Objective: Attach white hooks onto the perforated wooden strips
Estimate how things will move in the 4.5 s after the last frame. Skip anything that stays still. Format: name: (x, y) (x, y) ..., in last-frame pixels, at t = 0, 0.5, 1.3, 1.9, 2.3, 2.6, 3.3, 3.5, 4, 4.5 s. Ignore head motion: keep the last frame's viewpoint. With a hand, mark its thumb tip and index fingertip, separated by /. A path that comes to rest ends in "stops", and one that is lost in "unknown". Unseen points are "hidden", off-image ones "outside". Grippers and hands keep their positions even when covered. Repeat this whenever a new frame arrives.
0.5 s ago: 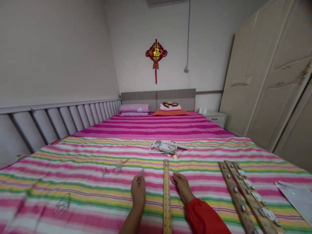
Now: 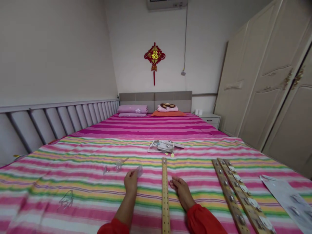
clear adhesive hook: (138, 172) (133, 178) (133, 187) (143, 189) (156, 191) (152, 182) (162, 196) (159, 193) (162, 195) (163, 194)
left hand: (138, 168)/(138, 170) (127, 179)/(126, 179) (129, 186)/(128, 185) (139, 196)/(142, 191) (150, 200)/(156, 196) (148, 188)/(147, 187) (160, 190)/(155, 194) (159, 188)/(153, 192) (162, 189)/(158, 193) (157, 179)/(158, 178)
right hand: (172, 179)/(173, 178) (170, 181)/(172, 185) unknown

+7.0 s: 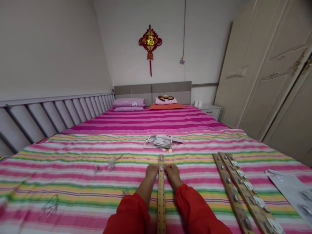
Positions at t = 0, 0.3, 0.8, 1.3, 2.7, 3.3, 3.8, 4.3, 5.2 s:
clear adhesive hook: (161, 168) (158, 174) stops
clear adhesive hook: (126, 192) (126, 192) (126, 192) (125, 196) (160, 233) (161, 198) (161, 181) (161, 181) (158, 192)
right hand: (164, 165)/(166, 168) (167, 168)/(169, 173) (174, 205)/(175, 207) (171, 228)/outside outside (166, 193)/(168, 201) (165, 180)/(168, 183) (166, 180)/(168, 183) unknown

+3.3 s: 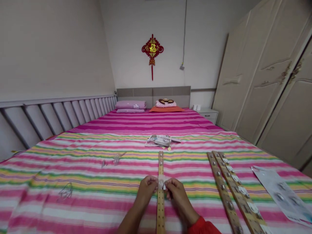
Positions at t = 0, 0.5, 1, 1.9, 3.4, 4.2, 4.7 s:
light perforated wooden strip: (161, 191) (161, 191) (161, 191) (161, 191) (158, 185) (157, 184) (166, 210)
clear adhesive hook: (161, 184) (161, 173) (161, 173) (159, 180) stops
clear adhesive hook: (116, 161) (116, 161) (116, 161) (116, 161) (116, 161) (116, 164) (148, 198)
left hand: (159, 180)/(157, 182) (158, 172)/(157, 173) (159, 172)/(157, 173) (155, 183)/(154, 179) (134, 173)/(133, 171) (121, 163)/(117, 163) (145, 194)/(148, 193)
right hand: (165, 181)/(167, 187) (165, 172)/(166, 175) (165, 172)/(167, 175) unknown

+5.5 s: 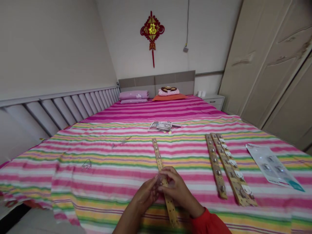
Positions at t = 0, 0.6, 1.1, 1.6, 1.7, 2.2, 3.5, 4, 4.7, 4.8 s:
clear adhesive hook: (160, 180) (162, 185) (163, 180) (161, 172) (161, 169) (160, 165) (161, 166) stops
left hand: (158, 175)/(160, 179) (162, 178)/(164, 186) (161, 176)/(159, 181) (162, 169)/(159, 172) (161, 168)/(159, 170) (159, 165)/(158, 165) (160, 167)/(159, 163) (161, 171)/(159, 161) (160, 169)/(158, 160) (160, 168)/(158, 160)
right hand: (160, 186)/(158, 174) (165, 177)/(162, 177) (166, 176)/(167, 180) (162, 165)/(166, 170) (162, 163)/(165, 168) (162, 160)/(164, 165) (162, 162)/(165, 165) (163, 163)/(164, 166) (164, 198)/(165, 187) (163, 198)/(164, 187)

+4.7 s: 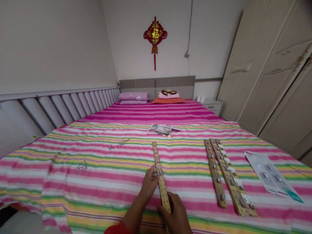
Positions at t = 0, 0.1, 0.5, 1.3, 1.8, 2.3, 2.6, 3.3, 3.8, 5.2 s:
clear adhesive hook: (121, 144) (121, 144) (121, 144) (121, 144) (121, 144) (121, 144) (121, 144) (121, 144) (122, 144) (159, 188)
left hand: (159, 174)/(157, 164) (158, 172)/(158, 164) (160, 163)/(157, 169) (161, 165)/(158, 169) (161, 167)/(157, 169) (161, 174)/(159, 169) (161, 178)/(159, 169) (119, 145)/(120, 144) (123, 145)/(122, 147) (154, 192)/(160, 187)
right hand: (162, 205)/(164, 193) (161, 205)/(163, 193) (167, 180)/(167, 182) unknown

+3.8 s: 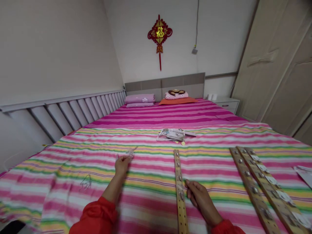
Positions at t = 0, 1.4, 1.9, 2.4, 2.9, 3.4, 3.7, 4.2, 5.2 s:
clear adhesive hook: (130, 155) outside outside (184, 227) (183, 220) (183, 220) (183, 220) (183, 219) (184, 223)
left hand: (130, 156)/(129, 158) outside/(186, 233) (184, 225)/(183, 212) (181, 215)/(178, 211) (177, 210)/(177, 207) (179, 209)/(177, 208) (178, 208)/(176, 207) (178, 205)/(175, 208) (140, 165)/(141, 167)
right hand: (186, 179)/(190, 192) outside outside (187, 215)/(191, 227) (187, 209)/(194, 221) (186, 209)/(194, 221) (186, 207)/(193, 221) (184, 204)/(188, 217) (187, 197)/(190, 217)

